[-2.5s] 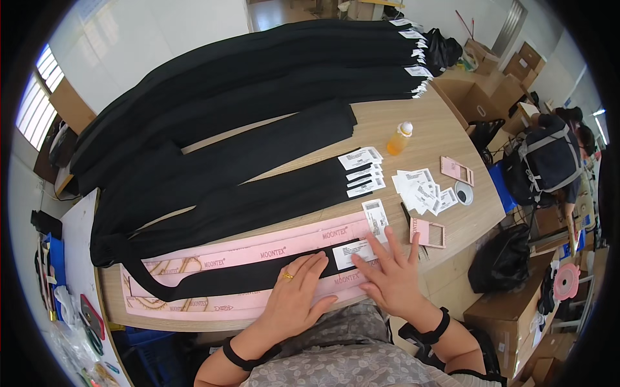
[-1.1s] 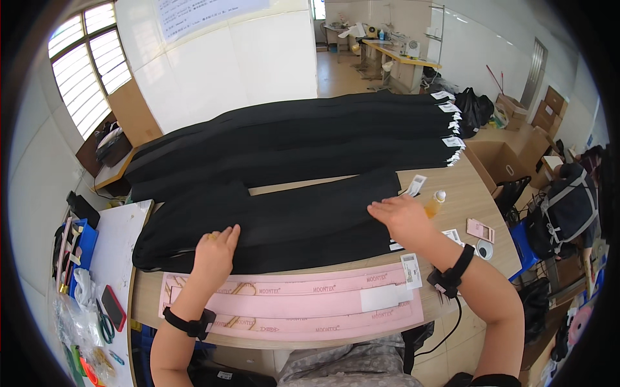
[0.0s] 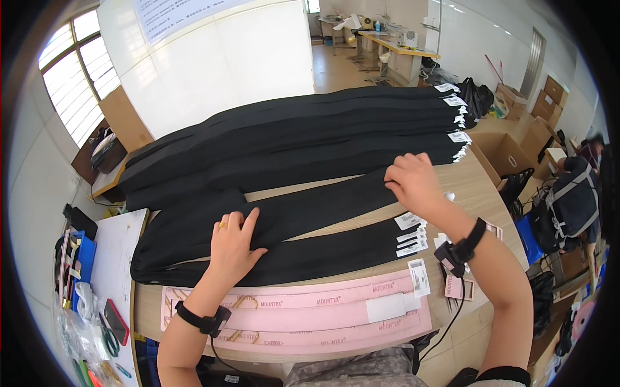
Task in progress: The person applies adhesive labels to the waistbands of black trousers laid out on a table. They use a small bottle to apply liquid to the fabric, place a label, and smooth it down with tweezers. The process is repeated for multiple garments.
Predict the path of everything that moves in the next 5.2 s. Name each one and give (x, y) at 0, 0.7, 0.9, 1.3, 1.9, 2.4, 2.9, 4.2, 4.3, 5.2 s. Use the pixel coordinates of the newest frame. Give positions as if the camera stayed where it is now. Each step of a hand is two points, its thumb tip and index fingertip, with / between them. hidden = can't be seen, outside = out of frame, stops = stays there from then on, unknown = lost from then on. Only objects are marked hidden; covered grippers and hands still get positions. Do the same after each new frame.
black fabric strip: (310, 206) (304, 325) (305, 318) stops
pink window template: (459, 288) (459, 288) (459, 288) (459, 288) (458, 288) (421, 307) (378, 309) stops
left hand: (261, 251)/(255, 213) (250, 342)/(256, 314) (265, 337)/(271, 311) (348, 363)/(349, 330) (357, 356)/(354, 324) (358, 354)/(354, 324) (359, 354)/(351, 328) (359, 361)/(356, 324) (358, 362)/(357, 325) (360, 357)/(359, 327)
right hand: (389, 184)/(391, 182) (394, 329)/(385, 316) (392, 325)/(384, 312) (388, 329)/(386, 313) (467, 302)/(465, 289) (432, 322)/(430, 312) (398, 325)/(388, 316) (407, 325)/(400, 311) (405, 325)/(397, 311) (443, 259)/(444, 241)

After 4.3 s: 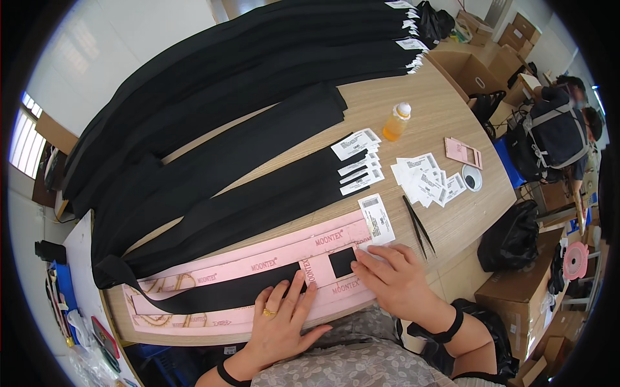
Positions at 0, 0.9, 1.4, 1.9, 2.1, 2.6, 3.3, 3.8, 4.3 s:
small bottle of amber liquid: (396, 122) (396, 122) (405, 133) (409, 220) (405, 220) (408, 224) (355, 260) (358, 268) (370, 252)
left hand: (326, 328)/(313, 287) (326, 321)/(316, 288) (330, 317)/(319, 284) (330, 318)/(319, 285) (330, 319)/(319, 285) (330, 320)/(321, 285) (337, 318)/(330, 280) stops
right hand: (372, 281)/(358, 265) (408, 194)/(406, 170) (396, 148)/(401, 124) (405, 227)/(403, 204) (397, 228)/(400, 207) (408, 223)/(402, 209) (351, 271)/(356, 247) (353, 276)/(361, 258) (357, 265)/(365, 242)

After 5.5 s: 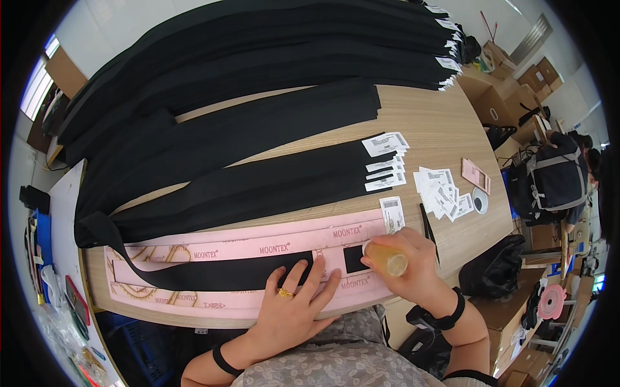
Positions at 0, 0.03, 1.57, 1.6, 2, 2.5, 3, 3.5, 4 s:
small bottle of amber liquid: (385, 258) (383, 260) (392, 258) (392, 257) (387, 279) (449, 156) (432, 136) stops
white printed label: hidden hidden hidden hidden hidden hidden hidden (440, 201) (420, 250)
left hand: (333, 317)/(336, 277) (332, 317)/(336, 277) (333, 318)/(336, 278) (333, 317)/(336, 278) (332, 317)/(336, 278) (327, 316)/(327, 279) (318, 317)/(315, 279) (325, 314)/(327, 275) (330, 315)/(332, 276)
right hand: (363, 262)/(375, 242) (363, 264)/(374, 244) (371, 264)/(381, 250) (371, 261)/(380, 246) (366, 283)/(374, 258) (450, 165)/(439, 144) (421, 147)/(435, 127) (441, 211)/(450, 203) (441, 247)/(441, 239)

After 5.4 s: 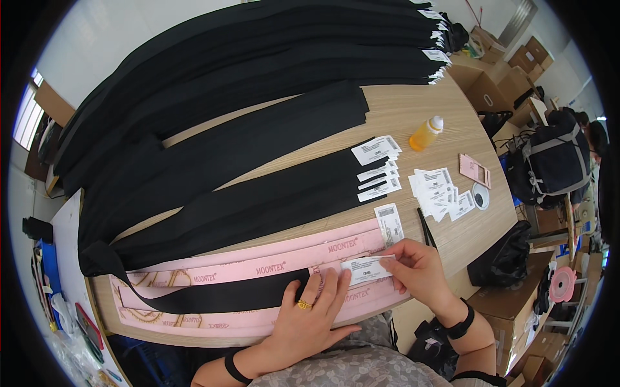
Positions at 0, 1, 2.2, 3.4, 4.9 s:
white printed label: (367, 268) (363, 263) (354, 268) stops
black tweezers: (425, 230) (424, 247) (393, 267) (429, 240) (429, 240)
left hand: (355, 328)/(343, 278) (353, 326)/(341, 272) (360, 324)/(354, 270) (316, 335)/(314, 288) (339, 313)/(345, 283)
right hand: (382, 261)/(380, 260) (433, 249)/(425, 239) (369, 268)/(374, 263) (418, 266)/(413, 246) (415, 276)/(418, 249)

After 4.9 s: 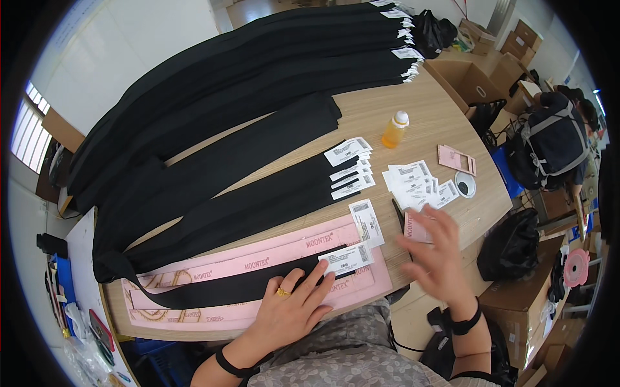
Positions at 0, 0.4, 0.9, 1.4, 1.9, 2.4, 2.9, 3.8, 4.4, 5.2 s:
black fabric strip: (244, 286) (244, 286) (256, 285) (226, 289) (207, 285) (209, 210) (247, 210) hidden hidden hidden
black fabric strip: hidden hidden hidden hidden hidden hidden (232, 158) (209, 179) (255, 288) (244, 286)
white printed label: (346, 259) (346, 259) (344, 259) (357, 254) (360, 254) (363, 130) hidden hidden (344, 159) (344, 159)
left hand: (327, 308)/(329, 278) (330, 307)/(329, 278) (265, 313)/(257, 281) (178, 302)/(176, 280) (158, 296)/(149, 265) (153, 248)/(153, 223) (188, 246)/(171, 222) (133, 210)/(131, 195) (200, 319)/(201, 299) (305, 325)/(288, 290)
right hand: (399, 268)/(397, 240) (345, 291)/(350, 251) (339, 305)/(335, 275) (295, 308)/(289, 273) (296, 291)/(287, 269) (304, 172)/(285, 153) (315, 147)/(306, 125) (353, 176)/(328, 169) (343, 291)/(329, 276) (347, 294)/(334, 275)

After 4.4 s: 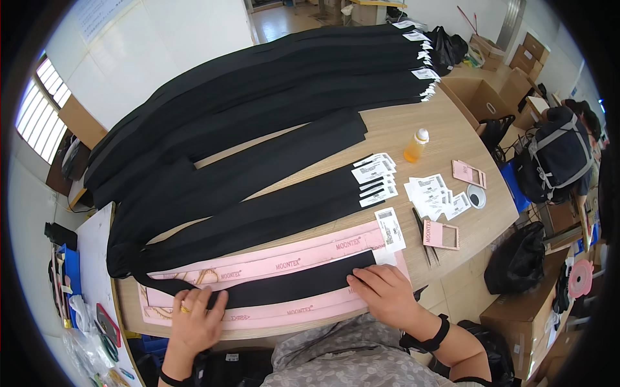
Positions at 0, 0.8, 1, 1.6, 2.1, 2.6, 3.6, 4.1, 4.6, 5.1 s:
pink window template: (441, 235) (441, 235) (441, 235) (406, 257) (348, 270) stops
small bottle of amber liquid: (416, 146) (416, 146) (416, 146) (416, 146) (416, 146) (416, 146) (416, 146) (416, 146) (416, 146) (425, 158)
left hand: (221, 319)/(224, 298) (327, 326)/(313, 291) (327, 323)/(313, 290) (326, 320)/(314, 290) (334, 320)/(318, 286) (335, 322)/(319, 287) (335, 321)/(322, 286) (351, 321)/(340, 283) stops
right hand: (365, 292)/(354, 277) (370, 295)/(359, 276) (422, 269)/(420, 251) (421, 274)/(418, 266) (372, 286)/(364, 278) (370, 285)/(364, 276) (383, 289)/(378, 277) (373, 292)/(360, 272) (422, 180)/(431, 153) (416, 168)/(417, 154)

